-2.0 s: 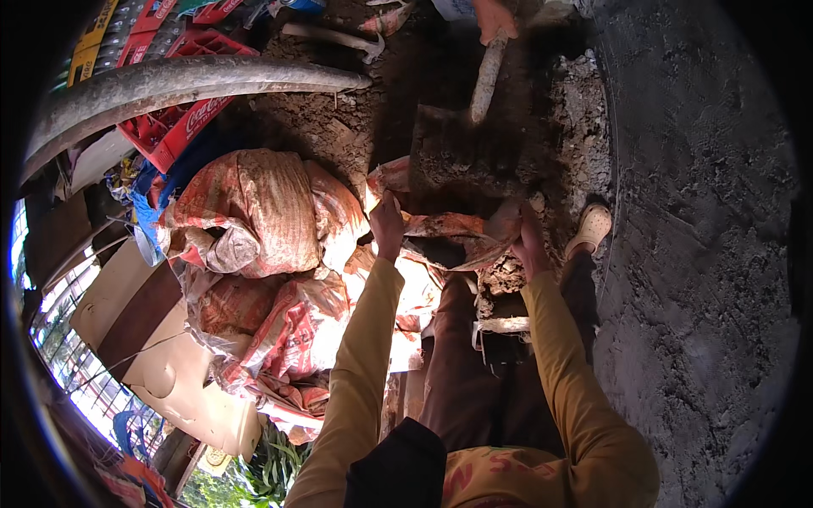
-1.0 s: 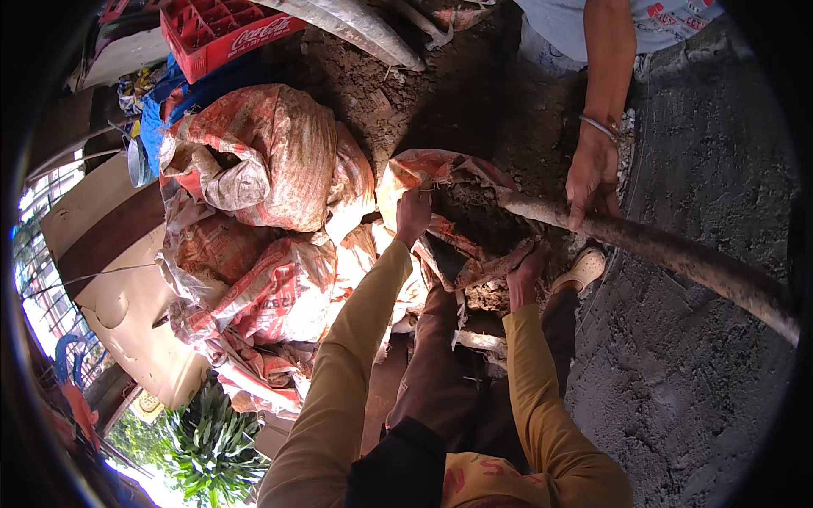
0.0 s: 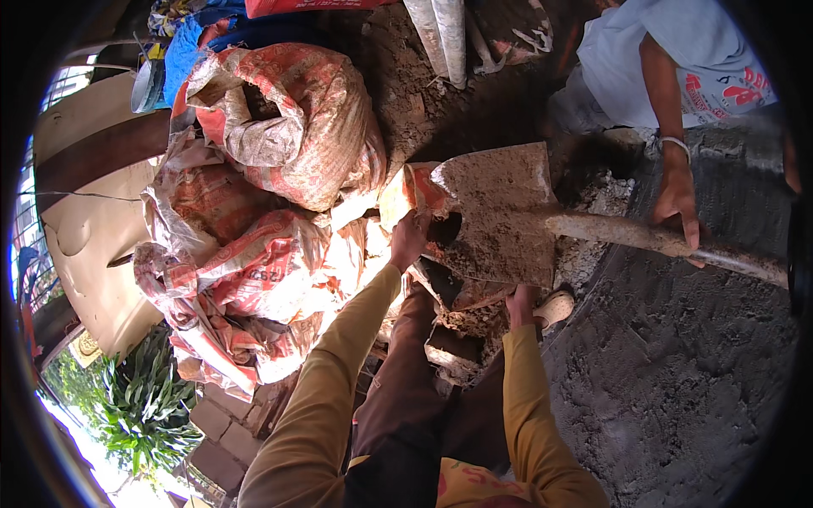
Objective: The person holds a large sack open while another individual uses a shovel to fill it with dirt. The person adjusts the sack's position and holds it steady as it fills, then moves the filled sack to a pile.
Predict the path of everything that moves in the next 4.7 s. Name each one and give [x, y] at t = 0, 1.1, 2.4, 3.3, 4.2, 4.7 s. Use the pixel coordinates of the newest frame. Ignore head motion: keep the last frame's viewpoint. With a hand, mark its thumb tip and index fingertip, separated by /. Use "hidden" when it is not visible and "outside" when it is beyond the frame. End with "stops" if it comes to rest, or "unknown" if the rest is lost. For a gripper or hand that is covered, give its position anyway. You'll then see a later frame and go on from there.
dirt-stained orange and white sack: [438, 235] [453, 229] [492, 344] [136, 191] [179, 134] [179, 134]
left hand: [428, 215]/[422, 215] [414, 231]/[395, 226] [461, 348]/[460, 347] [103, 321]/[108, 292] [275, 280]/[274, 279] [362, 345]/[364, 344]
right hand: [529, 268]/[527, 263] [517, 239]/[515, 232] [527, 389]/[532, 369] unknown

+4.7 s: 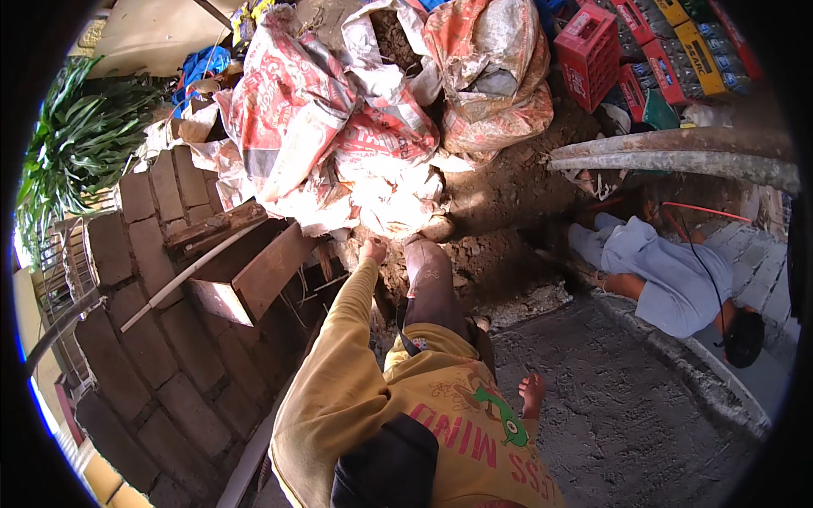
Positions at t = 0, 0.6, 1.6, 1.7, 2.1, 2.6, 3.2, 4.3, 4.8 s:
white cement sack with red print: [290, 108] [288, 93] [205, 62] [304, 73] [442, 169] [568, 325] [562, 309] [527, 284] [545, 339]
left hand: [385, 243]/[379, 244] [335, 139]/[294, 119] unknown
right hand: [531, 374]/[529, 373] [527, 356]/[524, 355] [579, 198]/[591, 175] [620, 219]/[623, 177] [596, 300]/[594, 282] [596, 299]/[591, 296] [602, 312]/[591, 307] [589, 338]/[586, 328] [598, 380]/[607, 367]

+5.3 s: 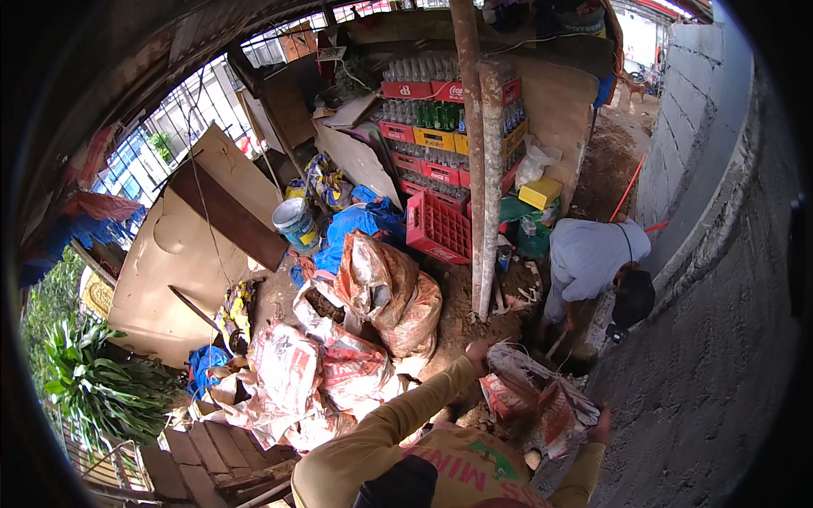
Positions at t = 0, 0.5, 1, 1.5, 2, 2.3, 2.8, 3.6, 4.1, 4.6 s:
white cement sack with red print: [536, 396] [508, 361] [501, 369] [489, 378] [492, 379] [505, 378] [496, 352] [505, 361] [525, 364] [525, 341]
left hand: [500, 343]/[510, 346] [462, 308]/[474, 310] [443, 336]/[457, 338] [478, 336]/[483, 339] [468, 372]/[461, 355] [473, 345]/[461, 356] [448, 338]/[464, 341] [478, 338]/[492, 341] [495, 335]/[506, 338] [499, 352]/[500, 346]
right hand: [606, 401]/[594, 402] [557, 383]/[559, 383] [562, 382]/[555, 385] [512, 362]/[530, 346] [516, 346]/[522, 337] [541, 348]/[553, 334] [549, 398]/[545, 406] [512, 393]/[516, 383] [472, 417]/[481, 396] [544, 359]/[563, 357]

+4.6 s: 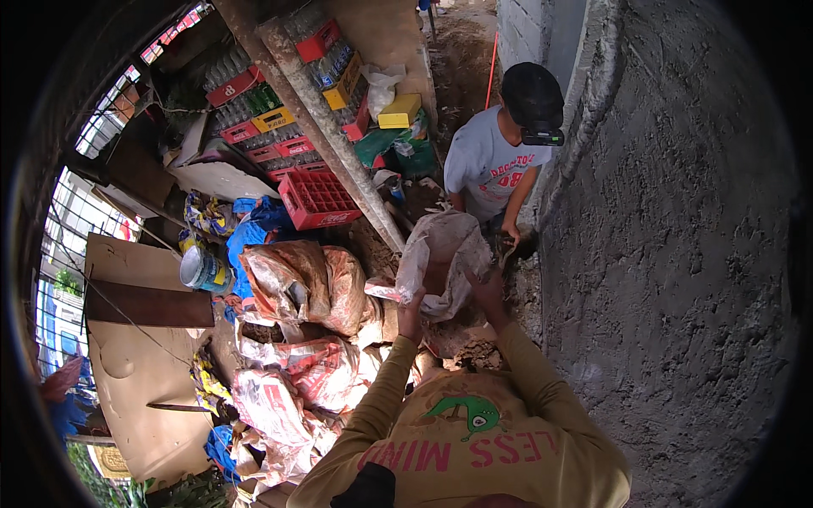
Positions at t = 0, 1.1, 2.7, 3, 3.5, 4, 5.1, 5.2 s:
white cement sack with red print: [442, 264] [444, 306] [409, 330] [405, 338] [426, 324] [445, 320] [384, 335] [379, 339]
left hand: [420, 290]/[420, 283] [383, 306]/[387, 311] [376, 363]/[381, 355] [376, 378]/[381, 372] [374, 338]/[383, 336] [386, 327]/[399, 334] [332, 345]/[340, 351] [325, 344]/[330, 350]
right hand: [471, 271]/[490, 259] [485, 285]/[492, 276] [445, 311]/[442, 291] [449, 320]/[439, 306] [474, 324]/[467, 305] [488, 315]/[485, 311] [418, 334]/[424, 328] [412, 336]/[419, 329]

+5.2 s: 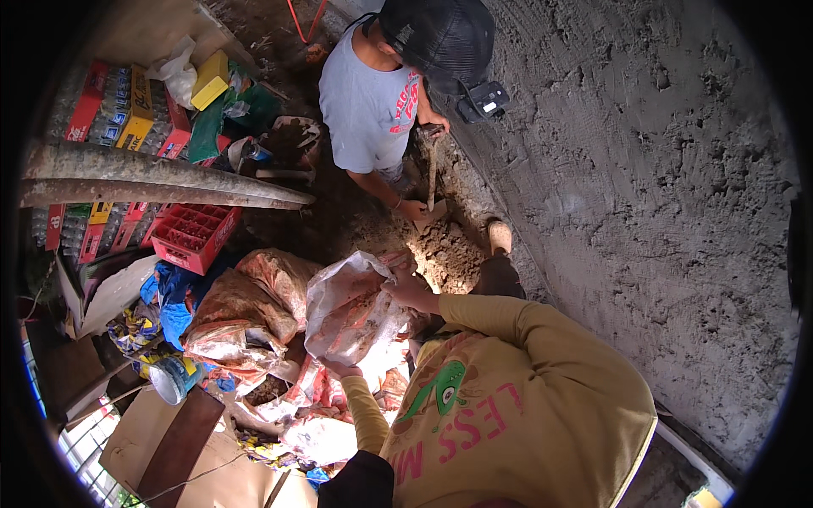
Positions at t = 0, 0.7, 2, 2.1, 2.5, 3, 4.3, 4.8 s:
white cement sack with red print: [356, 309] [425, 313] [395, 298] [410, 301] [450, 324] [480, 342] [480, 328] [467, 333]
left hand: [317, 355]/[324, 351] [369, 371]/[370, 358] [337, 330]/[335, 324] [346, 333]/[346, 327] [398, 365]/[397, 354] [462, 361]/[456, 360] [461, 341]/[459, 345] [448, 343]/[442, 346]
right hand: [384, 285]/[383, 271] [450, 263]/[442, 254] [445, 291]/[445, 279] [455, 294]/[455, 280] [497, 302]/[491, 288] [524, 306]/[519, 296] [506, 310]/[504, 313] [494, 317]/[494, 319]

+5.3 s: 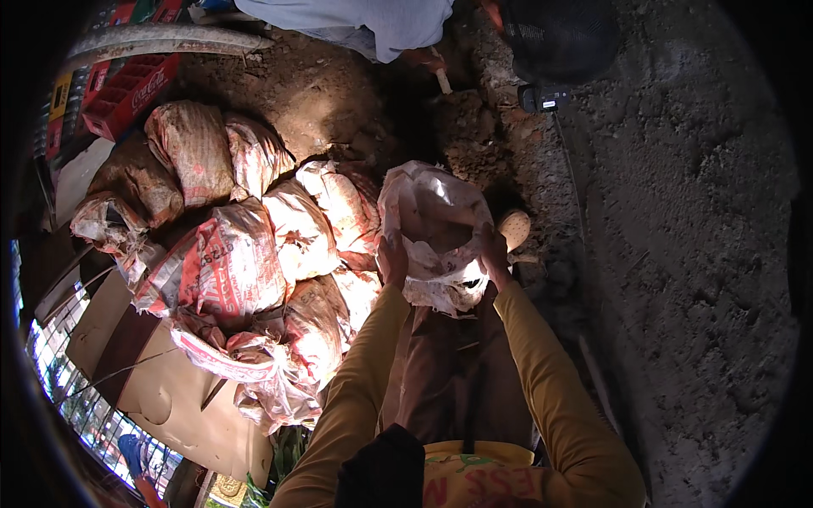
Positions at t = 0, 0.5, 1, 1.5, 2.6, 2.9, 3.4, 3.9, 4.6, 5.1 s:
white cement sack with red print: [436, 235] [431, 236] [434, 239] [428, 247] [437, 254] stops
left hand: [395, 231]/[389, 236] [384, 235]/[392, 243] [382, 243]/[390, 249] [381, 227]/[394, 237] [396, 241]/[401, 246] [390, 243]/[398, 248] [390, 243]/[397, 251] stops
right hand: [487, 223]/[480, 235] [481, 224]/[478, 234] [477, 234]/[475, 241] [500, 230]/[486, 231] [485, 242]/[478, 244] [476, 239]/[477, 238] stops

